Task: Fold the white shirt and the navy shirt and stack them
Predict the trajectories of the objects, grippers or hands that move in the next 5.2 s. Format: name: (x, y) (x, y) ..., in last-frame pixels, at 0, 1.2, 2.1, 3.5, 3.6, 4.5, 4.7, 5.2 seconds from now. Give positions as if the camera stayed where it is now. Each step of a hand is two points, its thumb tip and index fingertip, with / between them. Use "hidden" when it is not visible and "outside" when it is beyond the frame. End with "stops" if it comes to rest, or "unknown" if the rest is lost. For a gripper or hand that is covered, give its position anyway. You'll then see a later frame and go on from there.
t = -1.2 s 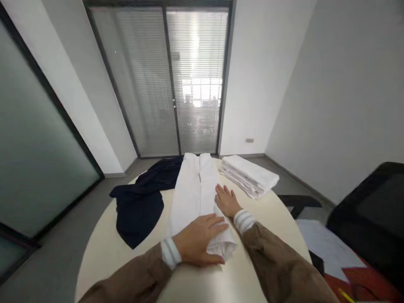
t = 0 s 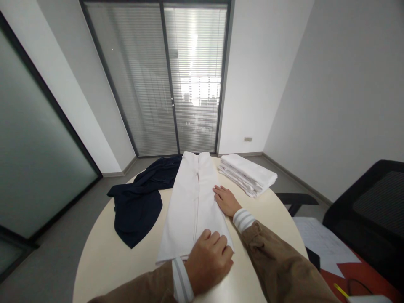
left hand: (234, 257)/(226, 257) (207, 222)/(204, 223) (174, 225)/(175, 226) (189, 261)/(188, 261) (190, 261)/(189, 261) (192, 262)/(190, 264) stops
right hand: (216, 195)/(212, 189) (212, 223)/(213, 218) (221, 227)/(222, 214) (206, 230)/(199, 231) (203, 230)/(198, 233) (206, 234)/(200, 233) (206, 235)/(200, 236) (204, 238)/(198, 241)

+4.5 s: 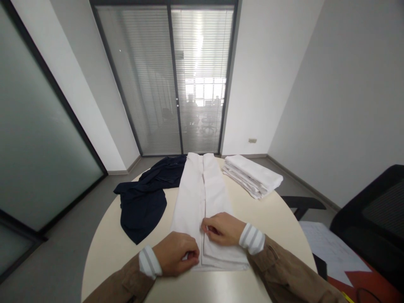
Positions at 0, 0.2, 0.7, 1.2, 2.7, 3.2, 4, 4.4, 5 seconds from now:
white shirt: (203, 205) (203, 205) (203, 206) (205, 216) (207, 225) (207, 227) stops
left hand: (196, 261)/(195, 262) (196, 261)/(195, 263) (198, 262)/(197, 262) (195, 302)/outside outside (168, 237)/(185, 236) (171, 292)/(198, 254) (174, 295)/(200, 256) (176, 298)/(200, 257)
right hand: (211, 234)/(205, 233) (210, 235)/(205, 236) (209, 238)/(203, 240) (216, 286)/(203, 265) (213, 209)/(211, 198) (216, 216)/(213, 209) (226, 262)/(211, 258) (218, 266)/(213, 269) (206, 276)/(204, 273)

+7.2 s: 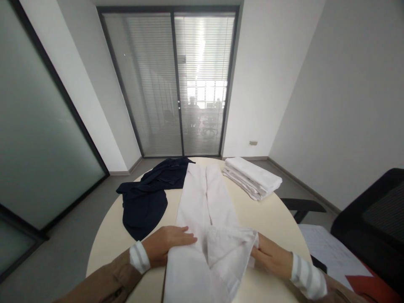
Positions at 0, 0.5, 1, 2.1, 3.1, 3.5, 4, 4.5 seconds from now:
white shirt: (208, 227) (215, 219) (208, 208) (208, 204) (208, 224) (208, 226) (208, 232) (207, 227)
left hand: (183, 259)/(197, 242) (182, 212)/(189, 204) (188, 189)/(189, 185) (189, 179)/(188, 178) (178, 212)/(180, 210) (185, 204)/(182, 191) (184, 189)/(182, 185) (186, 190)/(183, 182)
right hand: (244, 246)/(226, 247) (249, 194)/(234, 188) (225, 176)/(219, 180) (218, 175)/(219, 175) (241, 226)/(231, 217) (225, 199)/(225, 192) (224, 189)/(224, 186) (223, 187)/(220, 182)

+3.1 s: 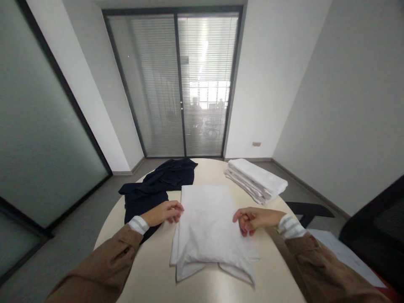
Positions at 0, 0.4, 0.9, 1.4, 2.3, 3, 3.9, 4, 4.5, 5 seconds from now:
white shirt: (211, 229) (211, 230) (210, 236) (210, 231) (210, 230) (210, 231) (211, 212) stops
left hand: (180, 215)/(183, 213) (187, 207)/(184, 194) (186, 191)/(184, 187) (188, 192)/(186, 184) (184, 197)/(181, 189) (186, 203)/(186, 197) (191, 210)/(193, 195) (191, 207)/(191, 192) (188, 218)/(190, 202) (190, 221)/(191, 207)
right hand: (246, 232)/(235, 222) (228, 202)/(228, 195) (227, 192)/(227, 189) (226, 190)/(224, 184) (224, 195)/(225, 186) (227, 207)/(225, 193) (232, 202)/(227, 191) (231, 201)/(227, 190) (233, 214)/(228, 197) (232, 215)/(227, 199)

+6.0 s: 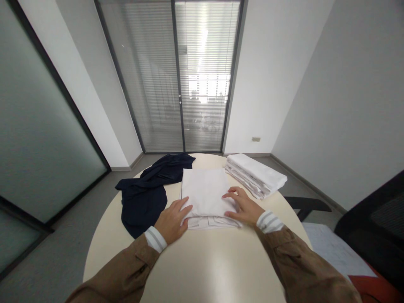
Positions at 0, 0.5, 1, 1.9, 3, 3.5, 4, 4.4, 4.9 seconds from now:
white shirt: (208, 197) (209, 196) (207, 198) (207, 197) (208, 199) (208, 201) (208, 202) (208, 205) (209, 214)
left hand: (185, 219)/(192, 208) (179, 223)/(185, 221) (179, 224)/(187, 219) (197, 225)/(199, 225) (203, 227)/(205, 224) (198, 230)/(197, 229) (200, 231)/(197, 233) (202, 234)/(215, 220) (206, 253)/(219, 245)
right hand: (227, 215)/(224, 198) (240, 222)/(221, 209) (240, 226)/(223, 214) (216, 226)/(214, 224) (215, 235)/(209, 237) (211, 239)/(210, 242) (212, 242)/(210, 243) (217, 242)/(209, 245) (211, 204)/(207, 187)

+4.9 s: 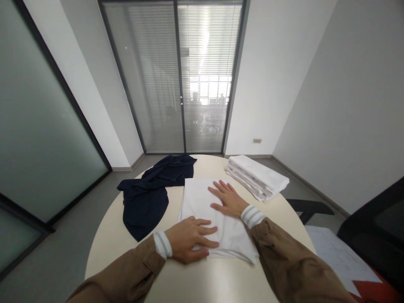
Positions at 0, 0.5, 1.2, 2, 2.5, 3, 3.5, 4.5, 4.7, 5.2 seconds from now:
white shirt: (210, 215) (210, 232) (211, 234) (211, 236) (212, 236) (212, 223) (212, 214) (212, 217) (211, 219) (215, 219)
left hand: (208, 255)/(221, 247) (192, 188)/(195, 182) (185, 190)/(188, 185) (184, 186)/(184, 184) (187, 185)/(186, 182) (188, 187)/(188, 183) (193, 204)/(192, 186) (186, 197)/(180, 200) (187, 200)/(184, 197) (191, 204)/(192, 197)
right hand: (212, 206)/(209, 189) (212, 213)/(208, 198) (230, 189)/(228, 187) (231, 193)/(233, 191) (231, 187)/(229, 184) (227, 188)/(225, 183) (228, 199)/(225, 186) (232, 204)/(230, 201) (228, 203)/(222, 197) (233, 201)/(234, 203)

